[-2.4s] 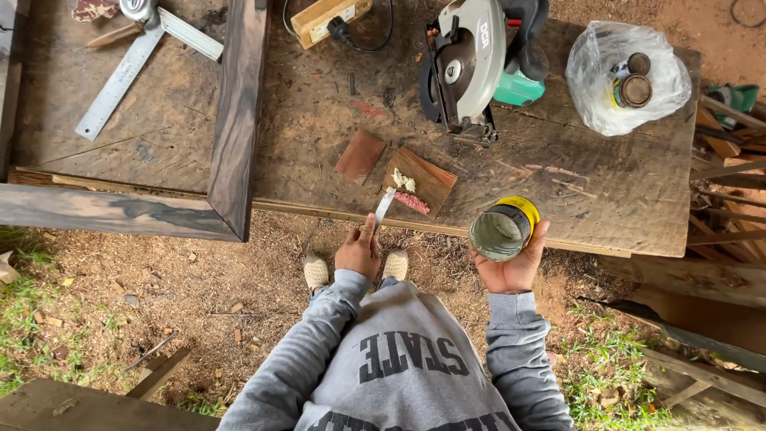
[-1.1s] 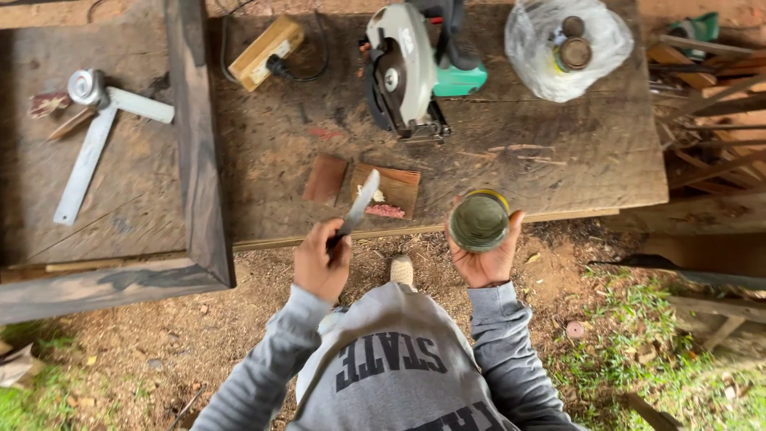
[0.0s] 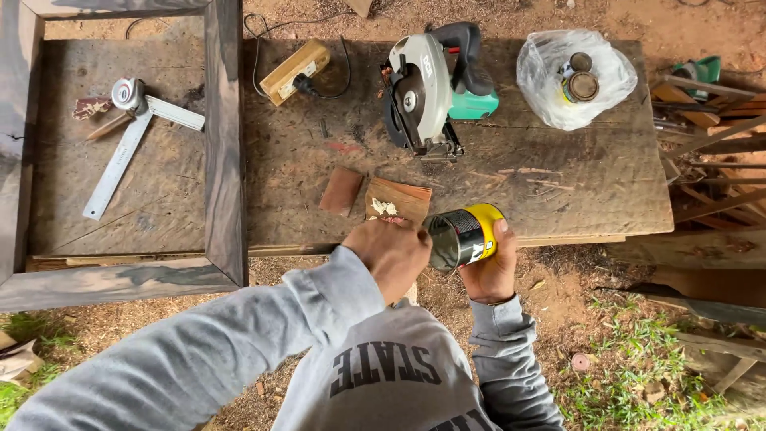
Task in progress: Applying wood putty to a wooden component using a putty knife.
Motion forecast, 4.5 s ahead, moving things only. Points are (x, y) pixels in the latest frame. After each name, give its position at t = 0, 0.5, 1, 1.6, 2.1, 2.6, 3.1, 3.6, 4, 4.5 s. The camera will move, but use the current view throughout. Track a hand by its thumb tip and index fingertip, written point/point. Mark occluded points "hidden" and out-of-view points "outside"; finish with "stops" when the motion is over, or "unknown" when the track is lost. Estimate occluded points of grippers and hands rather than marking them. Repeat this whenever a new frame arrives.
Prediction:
yellow and black epoxy can: (463, 236) (469, 230) (474, 228) (470, 218) (479, 208) (470, 211) (483, 203) (472, 203) stops
knife with dark handle: hidden (308, 268) (337, 275) (343, 269) (345, 262) (356, 265) (343, 271) (354, 266) (343, 271) (333, 267)
left hand: (395, 258)/(401, 237) (396, 263)/(412, 227) (417, 280)/(416, 265) (430, 256)/(422, 240) (422, 260)/(418, 249) (440, 258)/(434, 243) (423, 231)/(491, 218) (437, 249)/(433, 238) (425, 251)/(421, 232) (413, 258)/(409, 249)
right hand: (508, 223)/(478, 208) (514, 221)/(483, 198) (520, 225)/(477, 190) (505, 219)/(478, 182) (524, 201)/(476, 176) (511, 207)/(477, 178) (525, 202)/(478, 163) (520, 187)/(478, 161) (527, 184)/(470, 174) (528, 189)/(476, 167)

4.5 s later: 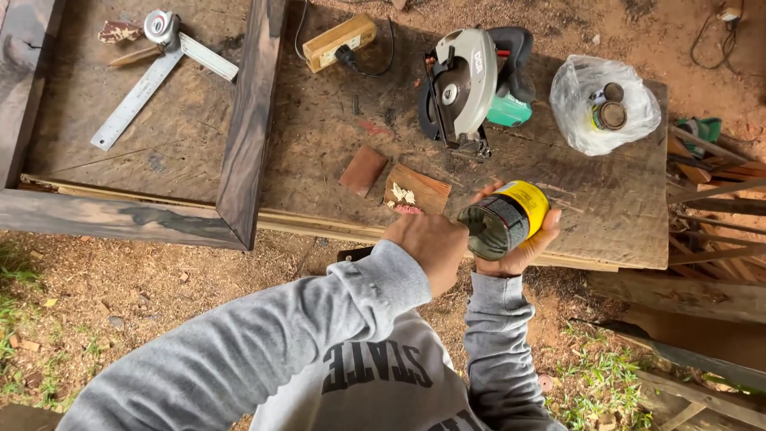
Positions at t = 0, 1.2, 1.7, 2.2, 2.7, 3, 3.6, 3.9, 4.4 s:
yellow and black epoxy can: (504, 219) (505, 217) (512, 224) (492, 216) (493, 221) (505, 227) (516, 229) (511, 228) (522, 220)
knife with dark handle: (359, 254) (441, 240) (443, 249) (440, 241) (437, 235) (442, 263) (457, 271) (452, 254) (462, 253)
left hand: (441, 259)/(437, 249) (420, 269)/(428, 232) (410, 274)/(429, 244) (413, 250)/(428, 215) (405, 265)/(418, 234) (415, 280)/(433, 259) (435, 282)/(455, 267) (425, 281)/(442, 241) (433, 273)/(449, 249)
right hand: (563, 213)/(513, 184) (569, 214)/(515, 178) (571, 223)/(521, 178) (552, 205)/(513, 186) (550, 209)/(513, 189) (568, 225)/(521, 187) (576, 233)/(519, 191) (563, 225)/(516, 189) (583, 228)/(512, 184)

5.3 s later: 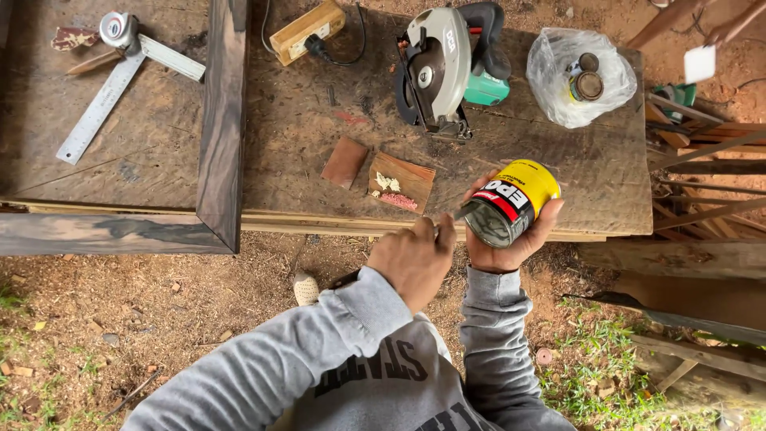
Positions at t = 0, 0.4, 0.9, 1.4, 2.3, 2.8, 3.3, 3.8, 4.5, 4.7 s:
yellow and black epoxy can: (511, 202) (503, 198) (506, 195) (503, 195) (503, 202) (496, 205) (493, 215) (491, 206) stops
knife with dark handle: (457, 215) (342, 265) (367, 260) (387, 257) (380, 253) (460, 224) (369, 201) (392, 200) (410, 223) (408, 228)
left hand: (431, 249)/(441, 213) (434, 237)/(438, 207) (444, 231)/(442, 205) (457, 243)/(456, 201) (463, 239)/(455, 236) (417, 256)/(440, 222) (357, 229)/(362, 198) (386, 240)/(382, 204) (401, 252)/(401, 228) (400, 251)/(401, 231)
right hand: (565, 205)/(513, 166) (561, 200)/(507, 163) (557, 193)/(501, 165) (549, 194)/(507, 166) (547, 206)/(495, 171) (542, 202)/(500, 175) (531, 201)/(490, 193) (526, 188)/(487, 185) stops

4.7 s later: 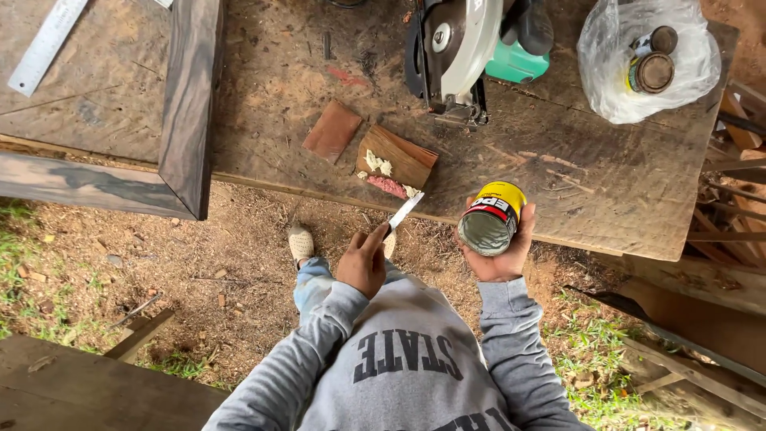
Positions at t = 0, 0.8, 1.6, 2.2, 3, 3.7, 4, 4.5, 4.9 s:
yellow and black epoxy can: (492, 218) (470, 207) (492, 208) (493, 290) (467, 359) (469, 338) (450, 311) stops
knife with dark handle: (394, 221) (382, 235) (331, 254) (409, 408) (415, 354) (329, 295) (310, 316) (226, 330) (324, 330)
small wooden block with putty: (396, 163) (404, 172) (412, 184) stops
left hand: (380, 247)/(385, 224) (371, 261)/(372, 238) (309, 276)/(314, 262) (352, 422)/(370, 396) (410, 385)/(414, 364) (412, 385)/(398, 348) (417, 383)/(433, 317) (371, 337)/(407, 306) (426, 368)/(434, 317)
right hand: (538, 208)/(491, 192) (514, 189)/(461, 180) (528, 201)/(473, 181) (544, 307)/(503, 254) (532, 364)/(446, 321) (534, 338)/(471, 313) (518, 318)/(464, 289) (520, 323)/(469, 290) (513, 324)/(464, 283)

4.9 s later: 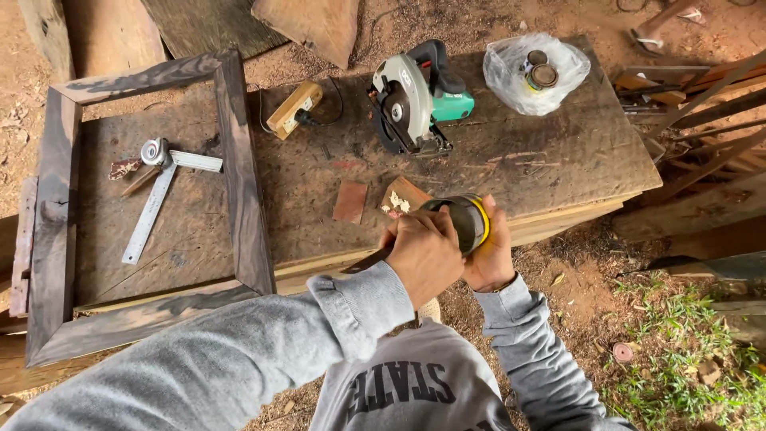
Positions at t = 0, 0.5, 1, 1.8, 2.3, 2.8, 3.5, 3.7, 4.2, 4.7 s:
yellow and black epoxy can: (458, 225) (483, 207) (483, 212) (472, 226) (480, 222) (473, 226) (469, 239) (466, 242) (464, 250) (457, 258)
knife with dark handle: (371, 259) (348, 275) (466, 208) (459, 220) (342, 257) (449, 213) (440, 228) (439, 229) (445, 237) (441, 249)
left hand: (454, 254)/(437, 209) (446, 243)/(435, 217) (458, 263)/(463, 221) (441, 269)/(455, 230) (430, 246)/(434, 210) (439, 251)/(439, 223) (428, 268)/(431, 246) (426, 265)/(425, 246) (428, 273)/(431, 251) (423, 288)/(421, 269)
right hand: (495, 199)/(454, 200) (537, 199)/(483, 184) (527, 188)/(466, 182) (507, 192)/(451, 200) (519, 206)/(467, 185) (510, 199)/(461, 194) (499, 203)/(450, 212) (492, 205)/(452, 216) (483, 213)/(442, 227) (473, 222)/(439, 237)

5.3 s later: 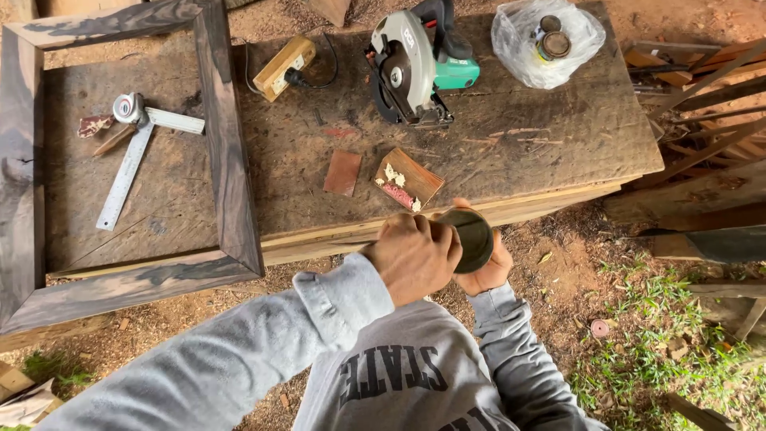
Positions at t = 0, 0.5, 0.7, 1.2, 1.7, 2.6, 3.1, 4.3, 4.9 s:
yellow and black epoxy can: (464, 238) (453, 236) (449, 237) (450, 239) (454, 241) (476, 248) (467, 251) (462, 231) (470, 236)
knife with dark handle: (411, 251) (383, 263) (374, 265) (367, 267) (349, 263) (357, 257) (362, 253) (428, 225) (458, 228)
left hand: (435, 260)/(439, 231) (453, 275)/(437, 230) (453, 272)/(427, 250) (445, 270)/(428, 221) (417, 278)/(414, 268) (447, 285)/(445, 264) (425, 269)/(417, 254) (424, 270)/(422, 233) (446, 286)/(449, 241)
right hand: (503, 229)/(457, 204) (486, 210)/(446, 223) (482, 210)/(440, 216) (476, 207)/(436, 223) (485, 213)/(444, 214) (500, 214)/(447, 213) (493, 215)/(442, 218) (505, 226)/(471, 196) (512, 222)/(480, 202)

